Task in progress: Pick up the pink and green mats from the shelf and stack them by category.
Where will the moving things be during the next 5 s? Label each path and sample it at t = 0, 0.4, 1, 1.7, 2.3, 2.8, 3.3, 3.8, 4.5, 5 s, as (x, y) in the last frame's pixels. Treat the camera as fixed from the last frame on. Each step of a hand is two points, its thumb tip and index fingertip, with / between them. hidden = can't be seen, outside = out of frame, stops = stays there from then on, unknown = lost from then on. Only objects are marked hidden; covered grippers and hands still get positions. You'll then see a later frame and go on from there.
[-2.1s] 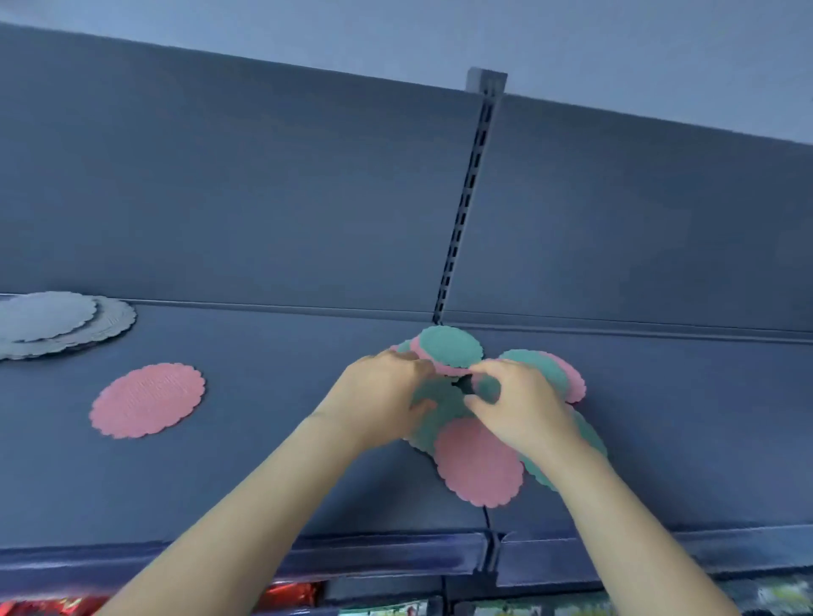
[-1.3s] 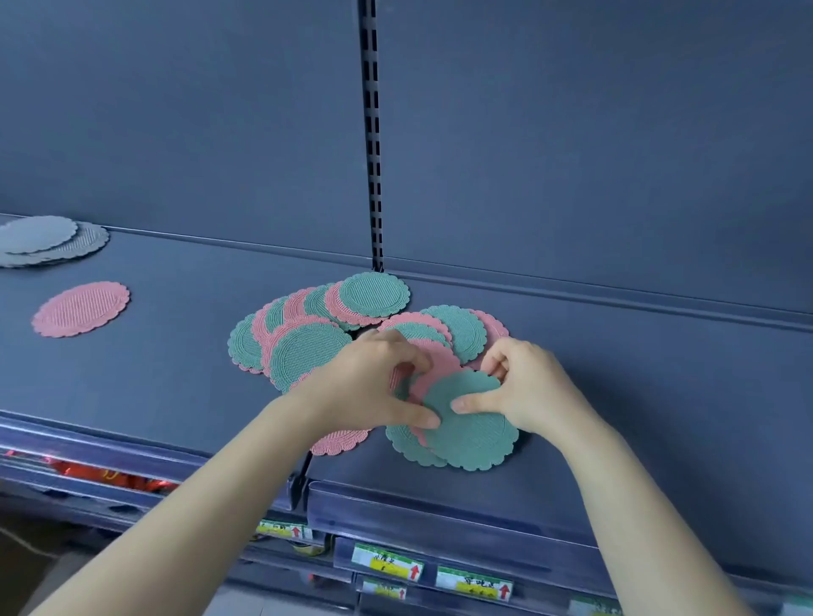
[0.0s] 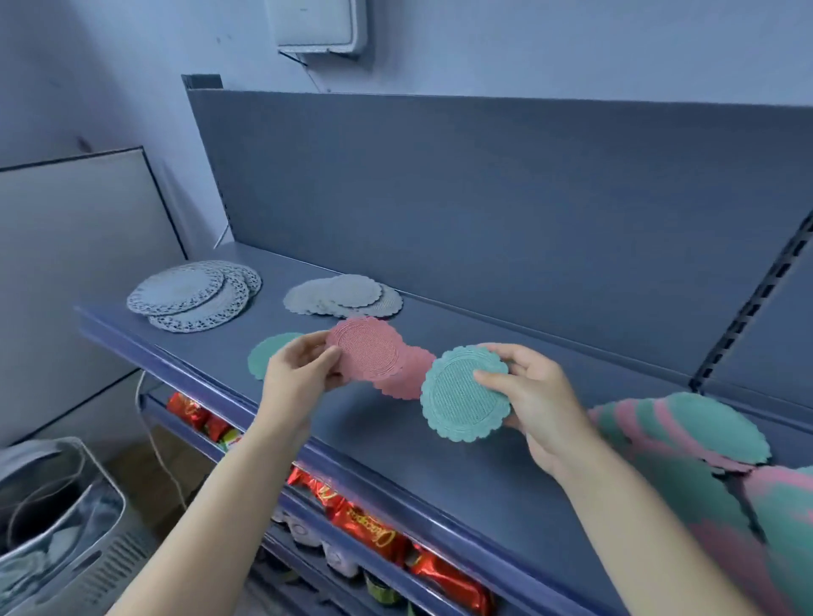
green scalloped mat: (465, 394) (440, 351) (283, 354) (290, 359) stops
pink scalloped mat: (365, 348) (404, 370) (404, 370) (404, 370) (404, 370) (404, 370) (404, 370) hidden hidden hidden
pink scalloped mat: (737, 565) (737, 565) (737, 565) (737, 565) outside (732, 527) (418, 450) (404, 374) stops
green scalloped mat: hidden hidden hidden hidden outside outside (577, 473) (422, 359) (278, 347) (287, 348)
left hand: (336, 348)/(338, 336) (387, 337)/(386, 319) (267, 349)/(275, 336) outside/(740, 569) outside/(719, 519) (717, 505)/(702, 514) (408, 455)/(388, 434) (373, 322)/(369, 324) (263, 343)/(265, 326) (555, 411)/(518, 382)
right hand: (476, 372)/(473, 350) (457, 343)/(463, 323) (287, 345)/(306, 339) (753, 548)/(777, 495) outside outside (573, 439)/(575, 415) (425, 358)/(437, 316) (304, 344)/(299, 333) (577, 419)/(573, 390)

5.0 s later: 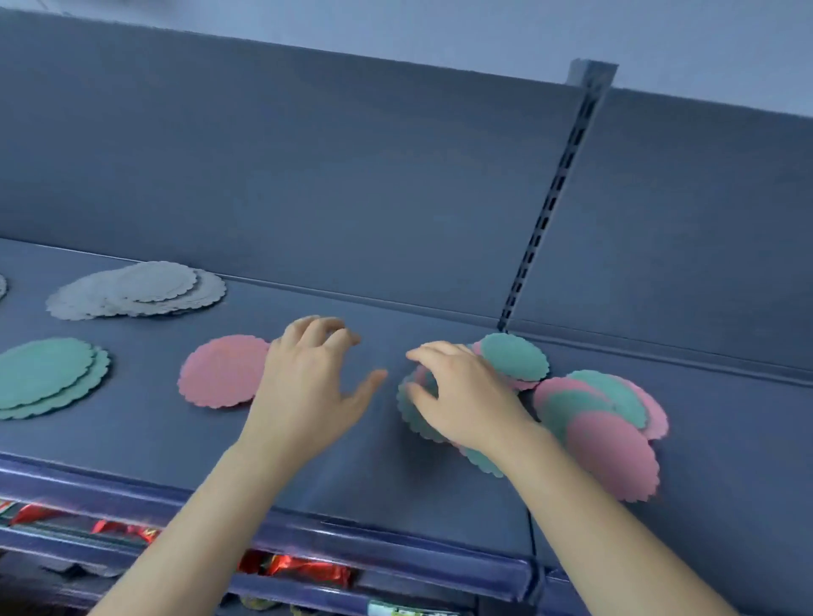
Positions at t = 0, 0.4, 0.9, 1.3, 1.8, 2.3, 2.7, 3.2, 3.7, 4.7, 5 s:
pink scalloped mat: (614, 453) (633, 481) (728, 505) (723, 493) (715, 405) (297, 355) (138, 349) (229, 331) (238, 360) stops
green scalloped mat: (569, 409) (579, 432) (674, 456) (691, 440) (689, 426) (121, 374) outside (47, 371) stops
pink scalloped mat: (559, 387) (554, 404) (626, 425) (672, 450) (672, 450) (672, 450) (672, 450) (672, 450) (672, 450) (665, 440) (670, 439)
green scalloped mat: (610, 394) (611, 382) (664, 397) (685, 405) (685, 405) (685, 405) (685, 405) (685, 405) (685, 405) (721, 423) (712, 418)
pink scalloped mat: (652, 410) (653, 397) (715, 405) (695, 420) stops
green scalloped mat: hidden hidden (571, 400) (590, 402) stops
green scalloped mat: (483, 460) (503, 436) (583, 484) (628, 499) stops
green scalloped mat: hidden hidden (522, 406) (540, 414) stops
green scalloped mat: (415, 409) (412, 408) (497, 437) (502, 443) stops
left hand: (385, 375)/(353, 354) (572, 390)/(468, 350) (683, 446)/(576, 392) (705, 452)/(663, 417) (676, 405)/(689, 405) (87, 382)/(67, 360) outside (92, 338)/(97, 300) (325, 402)/(319, 368) (687, 443)/(674, 389) (677, 454)/(685, 408)
right hand: (408, 377)/(406, 351) (595, 430)/(572, 380) (726, 461)/(651, 396) (736, 478)/(731, 444) (735, 360)/(751, 373) (315, 340)/(307, 309) (122, 325)/(139, 303) (210, 314)/(215, 283) (393, 377)/(395, 366) (736, 471)/(714, 420) (730, 465)/(705, 407)

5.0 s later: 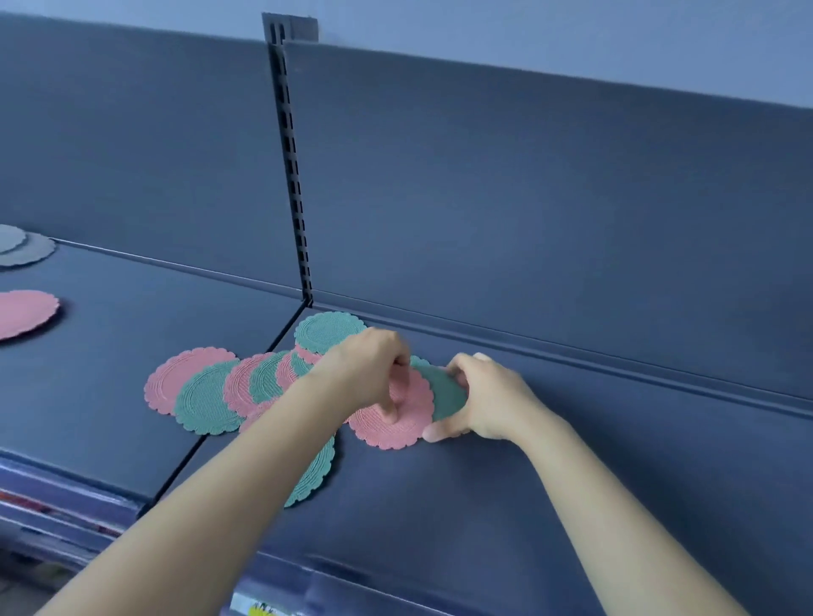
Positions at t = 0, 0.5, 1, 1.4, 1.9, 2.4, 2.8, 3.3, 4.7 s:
pink scalloped mat: (393, 409) (244, 374) outside outside outside stops
green scalloped mat: (440, 391) (355, 324) (47, 379) (48, 295) outside outside stops
green scalloped mat: hidden (392, 385) (392, 385) (392, 385) (392, 385) (392, 385) (392, 385) (392, 385) (106, 412)
pink scalloped mat: (437, 394) (437, 394) (437, 394) (437, 394) (437, 394) (437, 394) (437, 394) (437, 394) (307, 347)
left hand: (390, 424)/(394, 376) (214, 395)/(216, 370) outside outside outside outside outside (265, 518)/(288, 451) (57, 382)/(56, 344)
right hand: (421, 436)/(443, 380) (384, 327)/(379, 313) (68, 370)/(71, 371) (70, 287)/(56, 273) outside outside outside (309, 582)/(350, 516) (319, 359)/(328, 305)

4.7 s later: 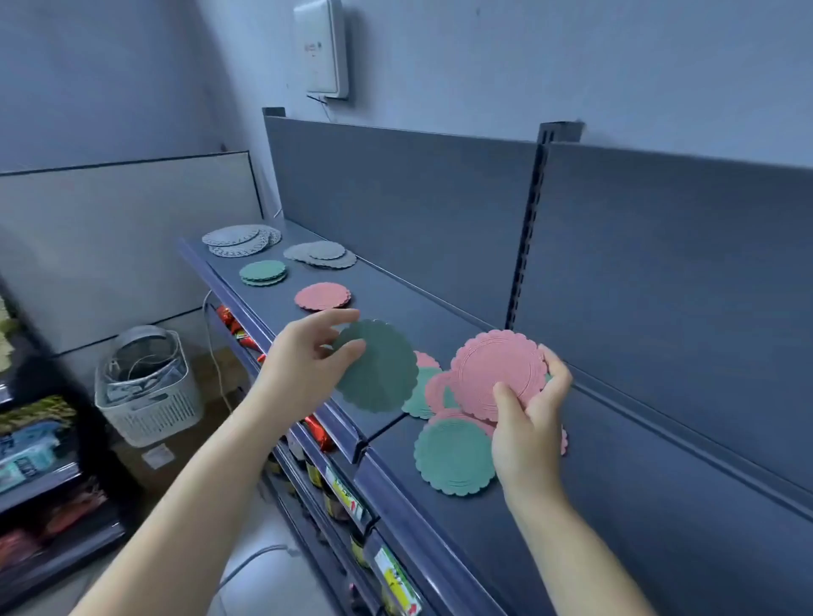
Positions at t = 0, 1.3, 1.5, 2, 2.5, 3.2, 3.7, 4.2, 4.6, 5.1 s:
green scalloped mat: (375, 365) (259, 268) (257, 268) (257, 268) (257, 268) (257, 268) (257, 268) (257, 268) (257, 268) hidden
pink scalloped mat: (498, 375) (323, 296) stops
green scalloped mat: (523, 376) (523, 376) (523, 376) (523, 376) (523, 376) (529, 380) (484, 329) (244, 301) (203, 291) (255, 266)
pink scalloped mat: (514, 394) (514, 394) (514, 394) (514, 394) (514, 394) (527, 399) (520, 374) (376, 321) (283, 319) (315, 273)
left hand: (361, 338)/(366, 317) (254, 255)/(260, 250) (271, 257)/(276, 252) (315, 315)/(344, 298) (436, 420)/(456, 402) (510, 393)/(502, 376) (455, 322)/(465, 330) (225, 324)/(222, 304) (177, 300)/(180, 280) (241, 252)/(243, 243)
right hand: (506, 386)/(526, 346) (316, 294)/(311, 281) (298, 291)/(315, 277) (317, 329)/(345, 318) (443, 452)/(476, 428) (501, 392)/(531, 391) (514, 379)/(524, 388) (409, 304)/(399, 299) (289, 310)/(302, 289) (319, 260)/(323, 249)

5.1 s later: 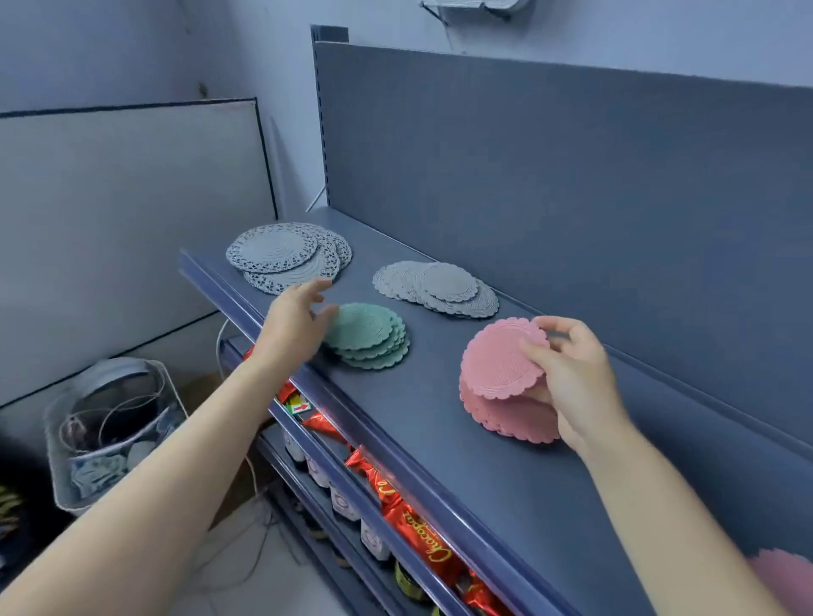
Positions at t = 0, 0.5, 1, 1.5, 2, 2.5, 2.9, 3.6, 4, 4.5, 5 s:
pink scalloped mat: (504, 358) (550, 394) (540, 394) (540, 394) (540, 394) (540, 394) (540, 394) hidden hidden hidden hidden
green scalloped mat: outside outside outside outside outside outside (534, 592) (421, 347) (374, 323) (361, 329) (360, 336)
pink scalloped mat: outside outside outside outside outside outside outside (551, 412) (526, 402) (540, 400) (540, 400)
left hand: (335, 303)/(328, 282) (519, 377)/(520, 358) (738, 493)/(739, 447) outside outside outside (509, 614)/(514, 597) (403, 345)/(394, 324) (355, 300)/(363, 283) (357, 307)/(366, 297) (689, 549)/(699, 493)
right hand: (523, 339)/(532, 320) (577, 391)/(580, 372) (801, 572)/(810, 517) outside outside outside outside (579, 417)/(582, 384) (546, 371)/(552, 346) (428, 354)/(445, 330) outside

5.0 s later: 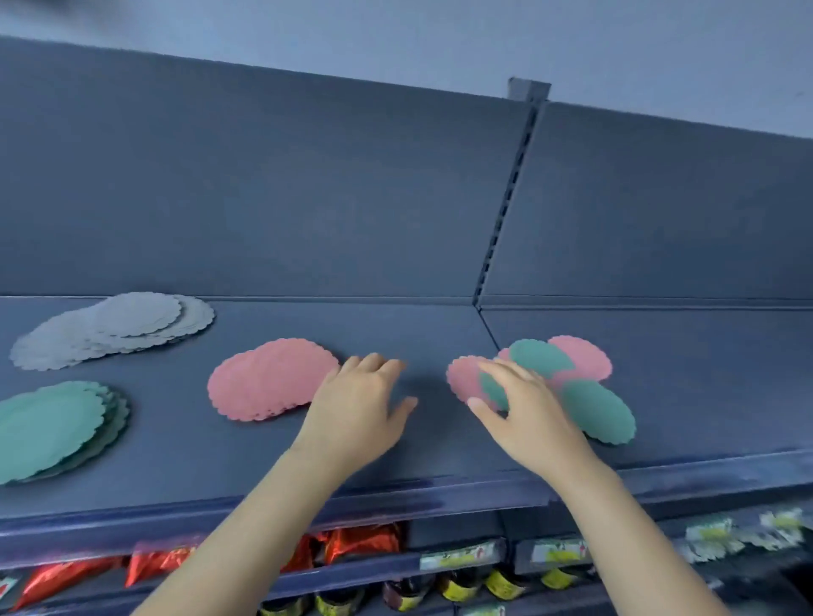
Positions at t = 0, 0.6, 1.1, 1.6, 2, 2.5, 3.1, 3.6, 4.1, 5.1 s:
green scalloped mat: (597, 410) (604, 388) (616, 346) (537, 376) (373, 417) (378, 328) (102, 381) (81, 421) (81, 421) hidden
pink scalloped mat: hidden (559, 378) (582, 347) (466, 386) (198, 541) (280, 385) (294, 376) stops
green scalloped mat: (541, 357) (541, 357) (541, 357) (541, 357) (541, 357) (541, 357) (541, 357) (541, 357) (541, 357) (567, 341)
left hand: (417, 391)/(408, 357) (597, 396)/(573, 358) (598, 343)/(584, 340) (463, 395)/(470, 373) (159, 564)/(147, 516) (255, 350)/(211, 325) (58, 377)/(49, 349) (45, 389)/(38, 357) (481, 404)/(454, 359) (558, 340)/(555, 344)
right hand: (471, 396)/(474, 356) (612, 422)/(602, 355) (612, 368)/(627, 332) (545, 356)/(547, 341) (397, 387)/(378, 364) (397, 316)/(394, 291) (124, 367)/(110, 332) (137, 379)/(129, 364) (523, 418)/(506, 373) (589, 376)/(586, 333)

